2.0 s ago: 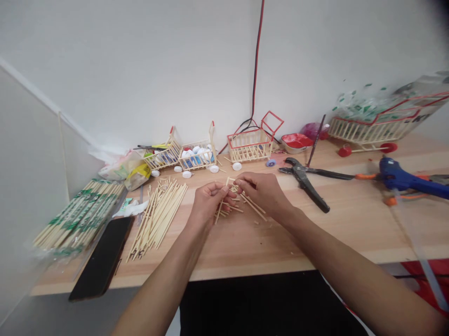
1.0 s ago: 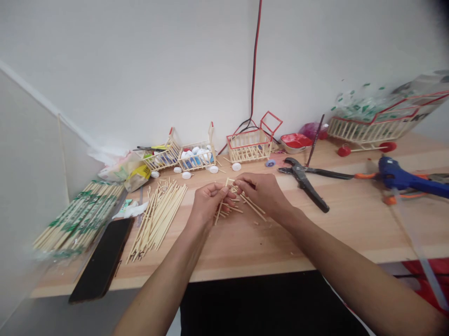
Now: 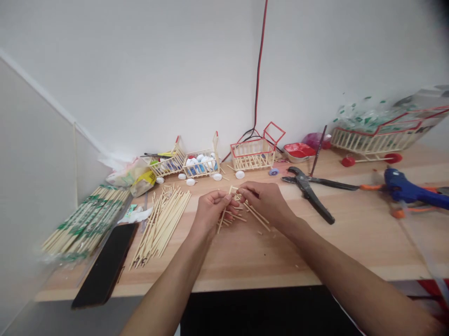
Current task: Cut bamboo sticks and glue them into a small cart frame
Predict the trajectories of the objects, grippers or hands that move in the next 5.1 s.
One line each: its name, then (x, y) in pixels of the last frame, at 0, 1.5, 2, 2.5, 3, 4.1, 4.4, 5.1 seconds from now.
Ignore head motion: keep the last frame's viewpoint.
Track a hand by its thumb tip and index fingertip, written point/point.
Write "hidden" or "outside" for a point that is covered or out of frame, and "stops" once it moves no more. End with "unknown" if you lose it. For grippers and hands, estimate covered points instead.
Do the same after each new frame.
left hand: (238, 195)/(235, 201) (237, 196)/(234, 202) (223, 184)/(224, 187) (227, 191)/(227, 188) (228, 192)/(227, 189) (232, 193)/(228, 194) stops

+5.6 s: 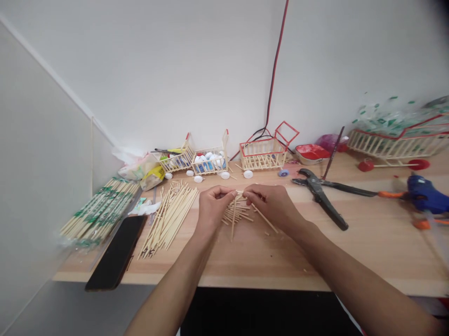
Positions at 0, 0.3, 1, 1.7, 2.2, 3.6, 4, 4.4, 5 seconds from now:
glued bamboo stick frame: (235, 203) (235, 203) (235, 204) (241, 201) (243, 209) (231, 212) stops
long bamboo stick: (264, 217) (264, 217) (264, 217) (264, 217) (264, 217) hidden (261, 206) (259, 212) (257, 213)
left hand: (239, 193)/(236, 194) (239, 193)/(236, 193) (239, 194)/(236, 194) (239, 187)/(235, 181) (249, 202)/(247, 192) (236, 198)/(235, 197) (237, 197)/(237, 196) (239, 197)/(238, 196) (240, 196)/(239, 195)
right hand: (246, 194)/(246, 202) (246, 195)/(246, 201) (247, 195)/(248, 203) (250, 192)/(250, 198) (247, 199)/(247, 200) (262, 206)/(262, 210) (256, 199)/(255, 203) (256, 207)/(255, 210) (255, 207)/(254, 212)

